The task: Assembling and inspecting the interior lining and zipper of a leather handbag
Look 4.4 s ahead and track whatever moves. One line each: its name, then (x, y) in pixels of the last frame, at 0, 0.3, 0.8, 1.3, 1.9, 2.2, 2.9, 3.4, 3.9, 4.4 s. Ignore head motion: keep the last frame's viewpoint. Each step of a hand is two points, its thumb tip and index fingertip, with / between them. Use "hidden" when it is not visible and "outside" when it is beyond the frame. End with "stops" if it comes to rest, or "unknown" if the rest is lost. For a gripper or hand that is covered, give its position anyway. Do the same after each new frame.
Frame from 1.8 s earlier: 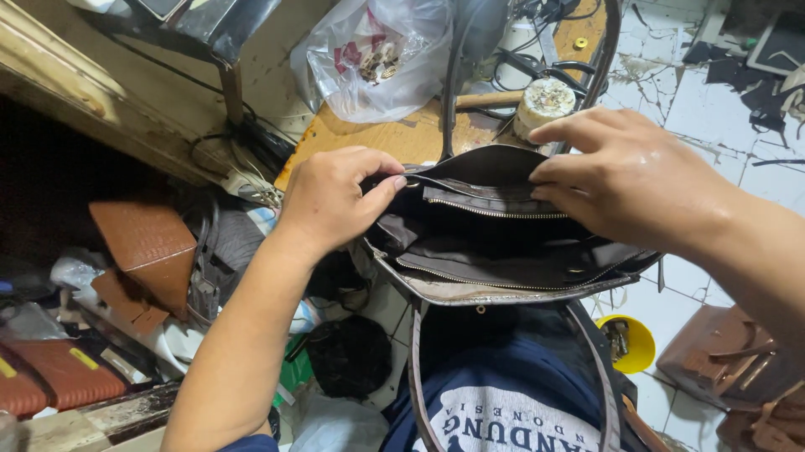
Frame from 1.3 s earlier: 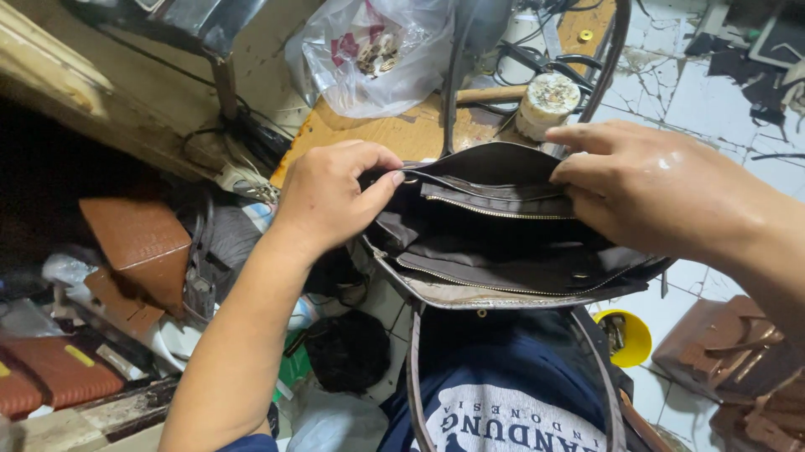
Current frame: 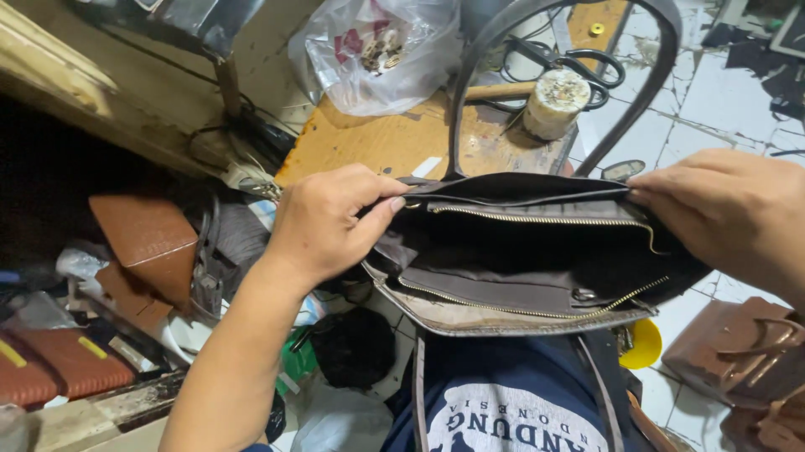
dark brown leather handbag: (528, 257) (527, 261) (522, 248) (511, 244) (511, 244) (514, 247) (517, 244) (518, 241) (527, 237) (525, 238)
left hand: (395, 200)/(406, 193) (395, 202)/(402, 193) (397, 197)/(401, 189) (394, 191)/(397, 182) (398, 182)/(419, 165) (416, 178)/(423, 170) (427, 183)/(432, 175) (444, 173)/(448, 169) (455, 177)/(447, 174) (450, 175)/(445, 171)
right hand: (637, 199)/(635, 185) (638, 202)/(634, 186) (502, 212)/(485, 197) (467, 186)/(496, 194) (484, 172)/(490, 179) (478, 183)/(507, 187) (486, 185)/(489, 184) (488, 181)/(491, 178) (508, 160)/(502, 166) (544, 190)/(561, 197)

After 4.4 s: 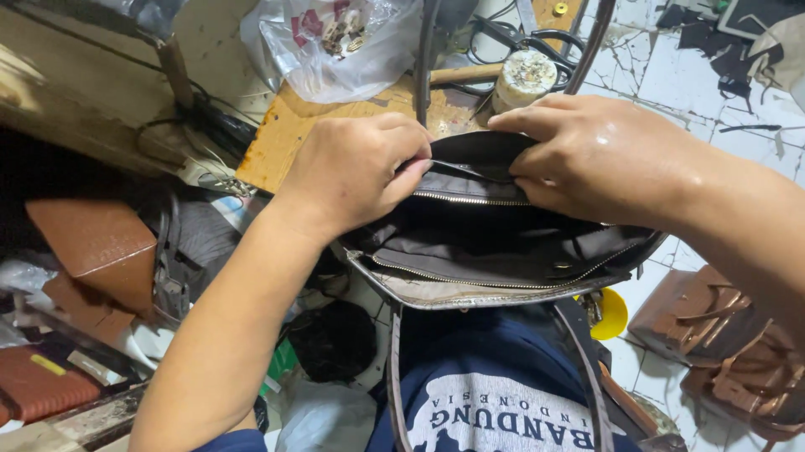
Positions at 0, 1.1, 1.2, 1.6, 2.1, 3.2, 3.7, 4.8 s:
left hand: (422, 164)/(417, 160) (477, 155)/(468, 159) (476, 151)/(467, 155) (469, 151)/(470, 153) (473, 156)/(474, 156) (381, 172)/(401, 149) (381, 167)/(384, 151) (373, 177)/(376, 162)
right hand: (517, 176)/(535, 182) (535, 153)/(532, 158) (531, 154)/(526, 150) (603, 141)/(601, 127) (531, 145)/(508, 139) (512, 146)/(511, 151) (513, 150)/(518, 154) (511, 148)/(526, 156)

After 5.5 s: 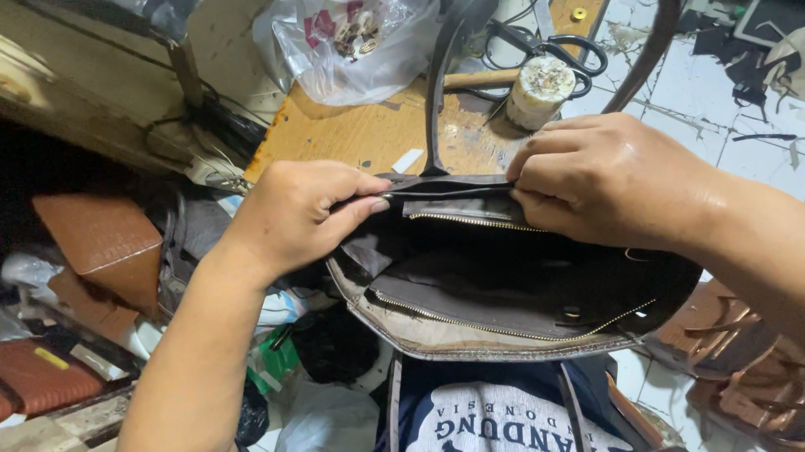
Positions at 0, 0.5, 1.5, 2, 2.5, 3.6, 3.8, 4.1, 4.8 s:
dark brown leather handbag: (509, 266) (504, 247) (516, 242) (517, 246) (513, 245) stops
left hand: (381, 204)/(387, 189) (390, 184)/(391, 171) (396, 179)/(398, 166) (397, 179)/(398, 169) (393, 183)/(398, 170) stops
right hand: (513, 186)/(530, 190) (519, 178)/(535, 177) (530, 172)/(532, 170) (531, 168)/(561, 172) (534, 165)/(532, 172) (531, 166)/(531, 171) (530, 169)/(536, 174) (516, 168)/(536, 173) (536, 175)/(532, 167)

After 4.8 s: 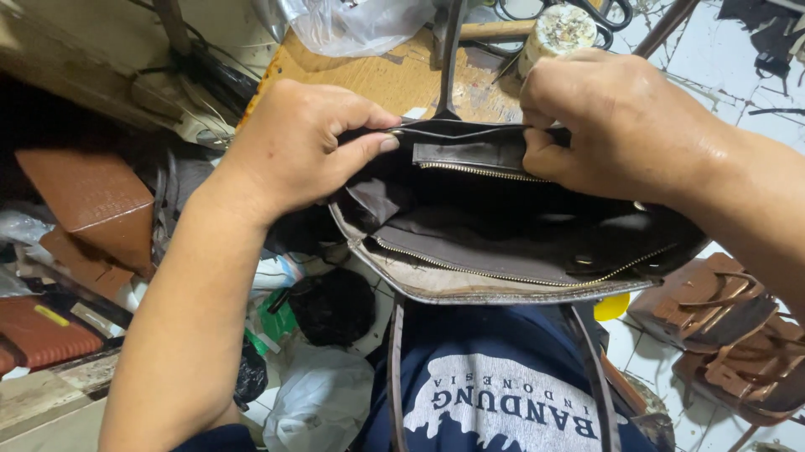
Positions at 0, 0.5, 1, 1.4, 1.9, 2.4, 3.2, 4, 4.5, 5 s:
dark brown leather handbag: (513, 213) (522, 210) (528, 209) (524, 210) (525, 210) (541, 206) (535, 209) (536, 215) (531, 216) (529, 219)
left hand: (391, 141)/(393, 127) (495, 133)/(484, 123) (512, 127)/(498, 120) (510, 123)/(490, 128) (509, 121)/(497, 125) (497, 125)/(483, 123) (387, 141)/(397, 118) (527, 150)/(536, 133) (548, 139)/(518, 147) (547, 143)/(542, 139)
right hand: (548, 135)/(545, 124) (552, 132)/(557, 133) (546, 125)/(534, 119) (528, 129)/(557, 135) (522, 128)/(570, 140) (693, 136)/(701, 96) (657, 161)/(659, 143) (666, 164)/(662, 150) (650, 157)/(653, 141) (658, 157)/(654, 139)

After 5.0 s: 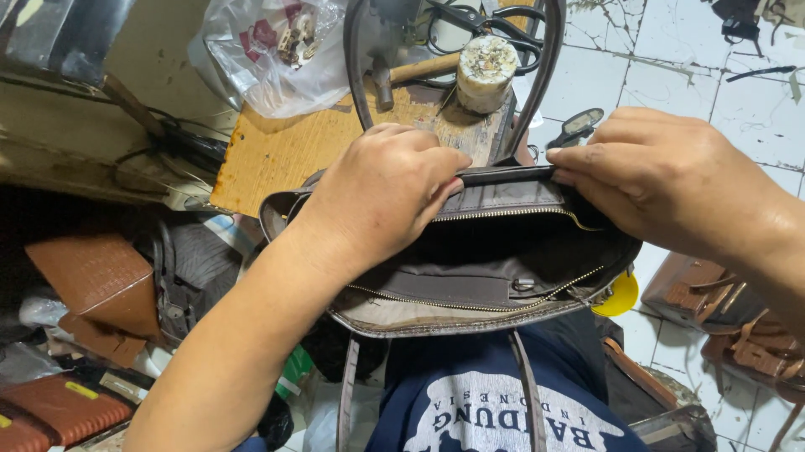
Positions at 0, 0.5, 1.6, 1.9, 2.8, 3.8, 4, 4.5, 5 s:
left hand: (458, 179)/(455, 175) (456, 183)/(443, 192) (470, 183)/(464, 185) (471, 186)/(464, 185) (472, 185)/(467, 182) (479, 184)/(462, 187) (484, 179)/(463, 183) (476, 179)/(458, 167) (336, 192)/(360, 167)
right hand: (565, 175)/(558, 158) (560, 174)/(561, 170) (568, 179)/(564, 172) (567, 181)/(562, 176) (537, 181)/(535, 169) (530, 178)/(523, 178) (515, 182)/(505, 173) (510, 174)/(517, 180) (509, 172)/(489, 153)

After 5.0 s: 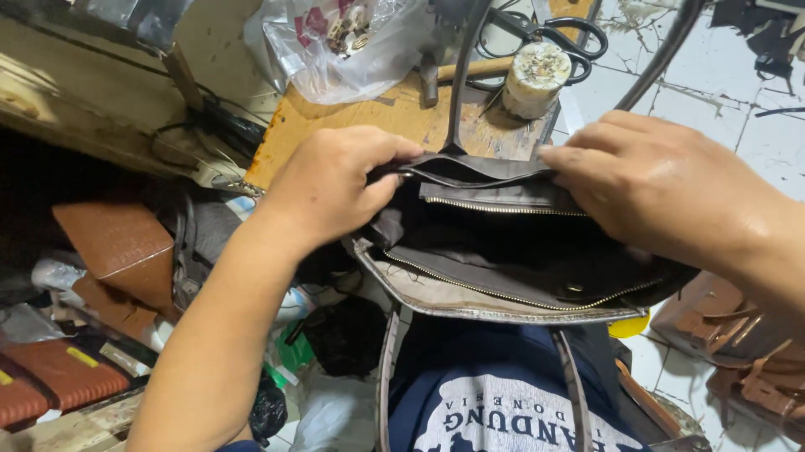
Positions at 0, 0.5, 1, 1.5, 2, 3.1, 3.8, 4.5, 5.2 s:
dark brown leather handbag: (516, 239) (519, 240) (521, 249) (527, 256) (523, 248) (517, 242) (527, 241) (530, 243) (518, 239)
left hand: (391, 176)/(418, 154) (413, 178)/(413, 166) (415, 191)/(435, 164) (414, 191)/(400, 197) (424, 189)/(404, 200) (420, 182)/(441, 156) (424, 181)/(441, 172) (437, 177)/(435, 192) (435, 172)/(432, 170)
right hand: (566, 173)/(546, 153) (552, 166)/(536, 162) (568, 184)/(529, 164) (533, 189)/(535, 189) (543, 189)/(522, 168) (519, 170)/(533, 177) (522, 165)/(544, 181) (524, 171)/(544, 186) (513, 172)/(513, 169)

